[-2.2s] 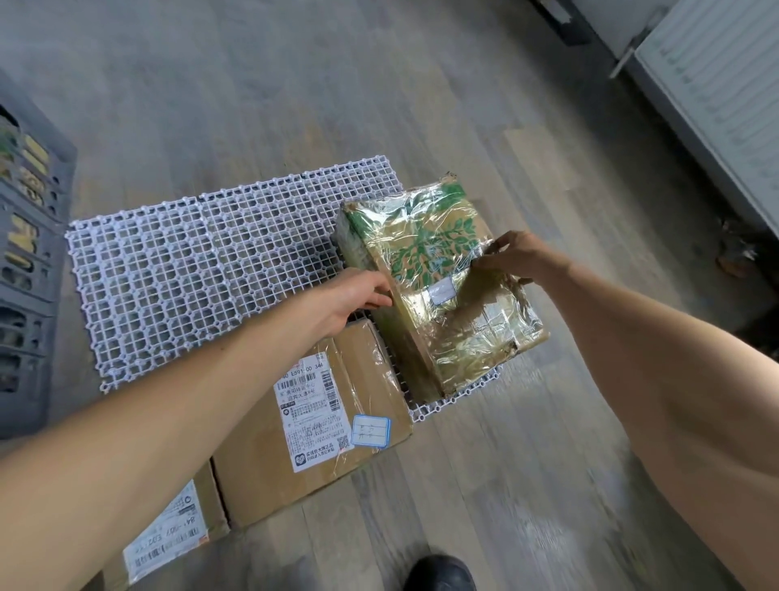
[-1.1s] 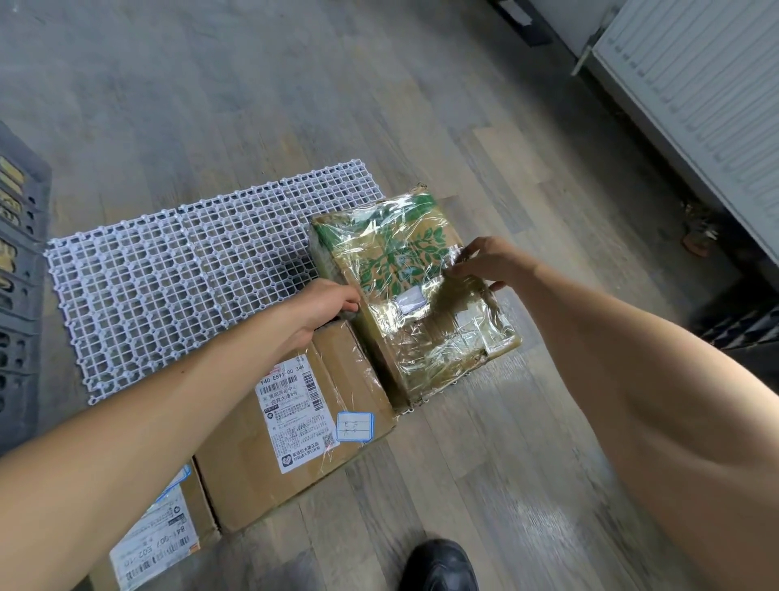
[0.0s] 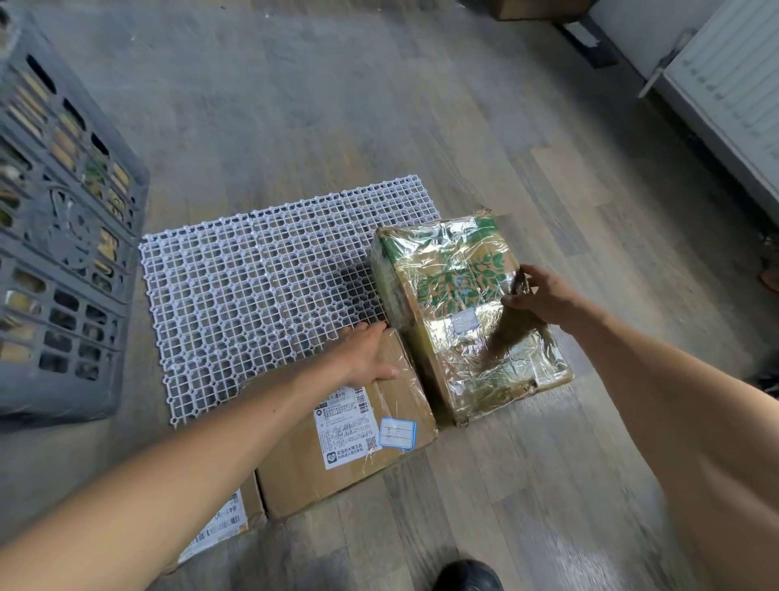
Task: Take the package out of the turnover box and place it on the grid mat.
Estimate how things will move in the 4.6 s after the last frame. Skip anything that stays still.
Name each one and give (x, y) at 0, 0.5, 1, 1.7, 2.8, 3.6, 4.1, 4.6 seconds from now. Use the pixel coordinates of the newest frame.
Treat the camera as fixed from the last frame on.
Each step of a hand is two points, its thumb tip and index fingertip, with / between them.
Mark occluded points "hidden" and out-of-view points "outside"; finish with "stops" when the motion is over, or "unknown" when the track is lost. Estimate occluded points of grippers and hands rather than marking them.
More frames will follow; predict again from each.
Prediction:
left hand: (400, 372)/(381, 318) (414, 283)/(398, 303) (410, 288)/(396, 294) (410, 286)/(397, 297) (332, 183)/(295, 154) outside outside outside
right hand: (506, 305)/(514, 277) (507, 293)/(511, 274) (507, 290)/(512, 272) (507, 291)/(515, 270) (387, 188)/(407, 141) outside outside outside

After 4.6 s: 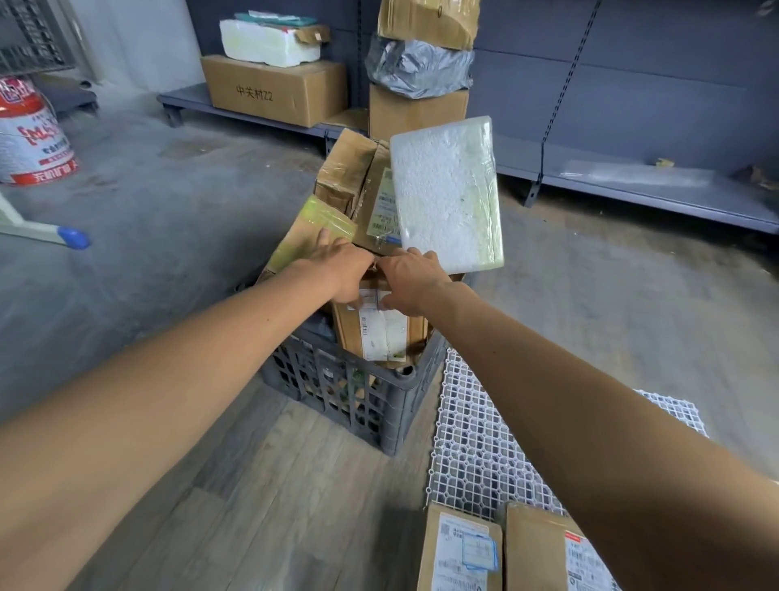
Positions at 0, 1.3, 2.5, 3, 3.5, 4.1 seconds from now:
small brown box with white label: (380, 323) (578, 388) (617, 503) (597, 484) (517, 431) (483, 436)
left hand: (364, 304)/(363, 277) (580, 382)/(576, 347) (616, 502)/(617, 471) (600, 463)/(592, 435) (512, 394)/(498, 377) (453, 430)/(441, 423)
right hand: (380, 299)/(384, 269) (639, 385)/(625, 361) (659, 516)/(645, 479) (636, 468)/(618, 447) (547, 394)/(535, 387) (507, 414)/(510, 406)

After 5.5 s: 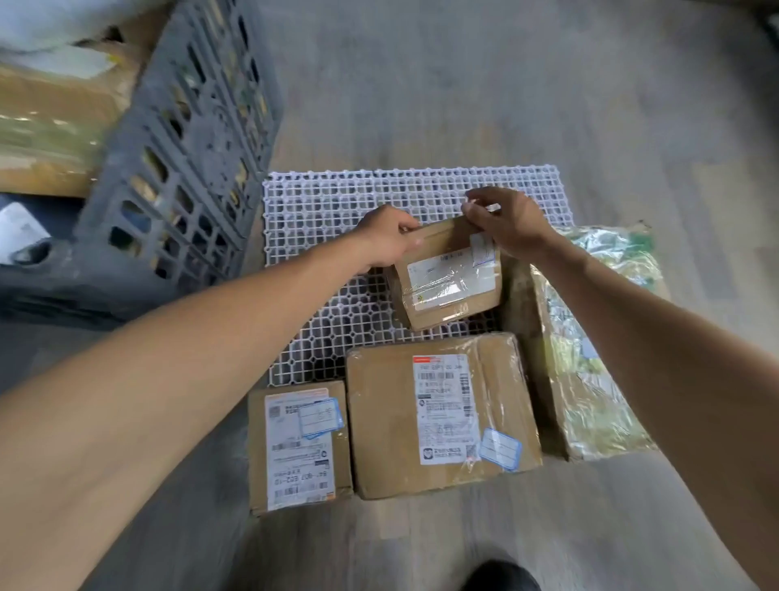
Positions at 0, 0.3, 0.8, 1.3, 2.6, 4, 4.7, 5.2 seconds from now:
small brown box with white label: (447, 274) (461, 296) (454, 297) (429, 309) stops
oblong box with yellow-green tape: hidden hidden hidden hidden outside (214, 84) (296, 236) (344, 275)
left hand: (422, 235)/(417, 222) (427, 253)/(424, 242) (419, 266)/(423, 249) (412, 202)/(396, 183) outside outside/(68, 16) (260, 264)/(251, 281) (307, 277)/(305, 268)
right hand: (463, 206)/(465, 200) (473, 250)/(467, 239) (469, 260)/(470, 247) (441, 212)/(445, 189) outside outside/(279, 45) (314, 201)/(343, 187) (359, 239)/(374, 220)

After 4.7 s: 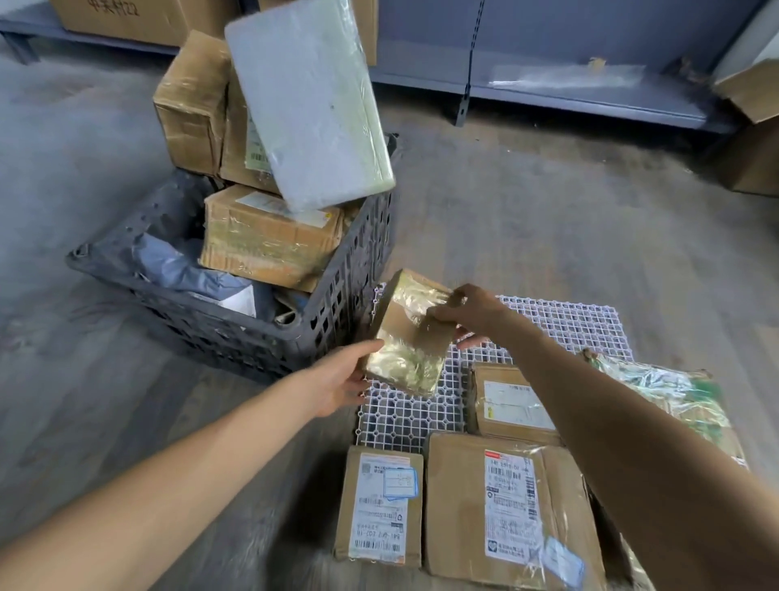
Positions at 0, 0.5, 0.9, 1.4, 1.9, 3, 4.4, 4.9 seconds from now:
oblong box with yellow-green tape: (411, 331) (434, 367) (438, 367) (393, 377) (392, 389) stops
left hand: (389, 346)/(373, 358) (411, 362)/(406, 356) (411, 364)/(410, 350) (363, 377)/(363, 362) (364, 389)/(363, 372) (376, 382)/(365, 353) (273, 163)/(233, 121) (297, 145)/(262, 120)
right hand: (429, 310)/(447, 303) (448, 342)/(460, 329) (451, 340)/(464, 329) (405, 351)/(418, 334) (409, 362)/(422, 347) (406, 345)/(429, 325) (327, 148)/(339, 73) (353, 158)/(372, 69)

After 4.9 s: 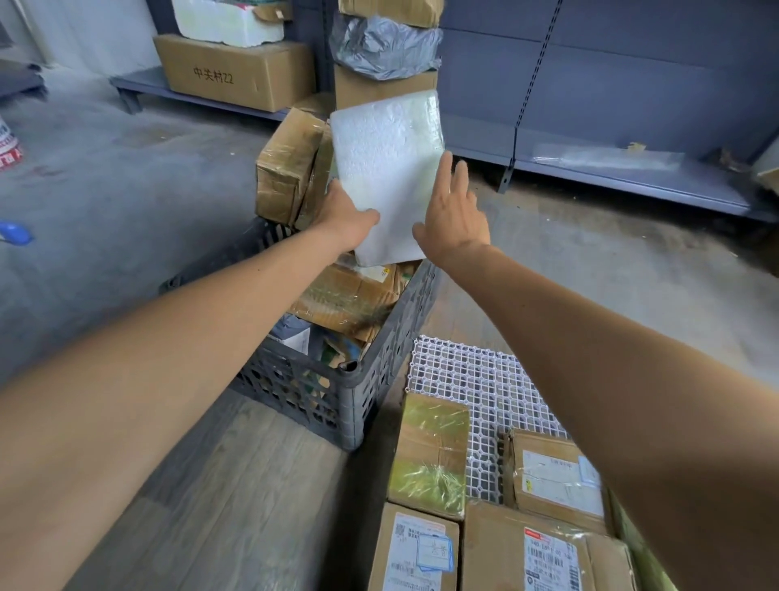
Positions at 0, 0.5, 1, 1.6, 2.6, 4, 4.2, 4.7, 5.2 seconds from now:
white foam box: (389, 178) (391, 186) (459, 158) (567, 202) (522, 338) (490, 350) (491, 360) (500, 357) (478, 361)
left hand: (376, 211)/(347, 188) (376, 213)/(357, 185) (401, 123)/(420, 174) (519, 176)/(533, 216) (472, 296)/(472, 310) (444, 303)/(442, 327) (451, 304)/(456, 342) (471, 325)/(464, 344) (451, 328)/(443, 334)
right hand: (422, 226)/(450, 156) (420, 221)/(448, 192) (503, 207)/(541, 166) (661, 259)/(682, 236) (519, 355)/(524, 277) (471, 383)/(460, 308) (478, 396)/(469, 325) (558, 344)/(565, 362) (530, 367)/(521, 386)

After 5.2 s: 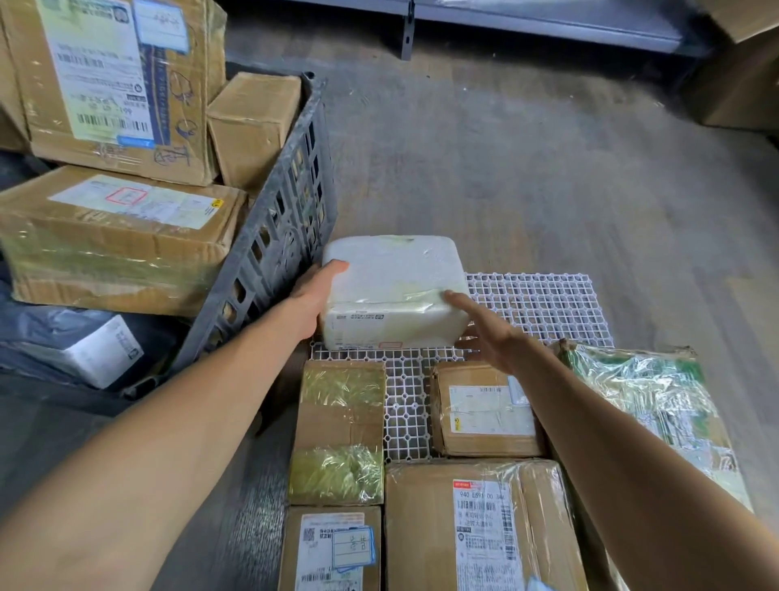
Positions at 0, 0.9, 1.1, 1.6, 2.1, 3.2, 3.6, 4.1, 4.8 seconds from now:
white foam box: (393, 290) (376, 299) (376, 301) (380, 308) (379, 310) (377, 312) (378, 313) stops
left hand: (346, 263)/(341, 270) (325, 281)/(326, 275) (336, 282)/(325, 273) (342, 289)/(344, 301) (341, 293)/(345, 306) (341, 296)/(345, 308) (341, 291)/(344, 306) (385, 224)/(349, 178) (117, 129)/(54, 71)
right hand: (446, 295)/(442, 315) (422, 309)/(421, 330) (423, 316)/(420, 333) (427, 322)/(425, 339) (427, 325)/(425, 341) (425, 328)/(425, 343) (427, 321)/(426, 342) (403, 226)/(445, 186) (176, 156)/(211, 80)

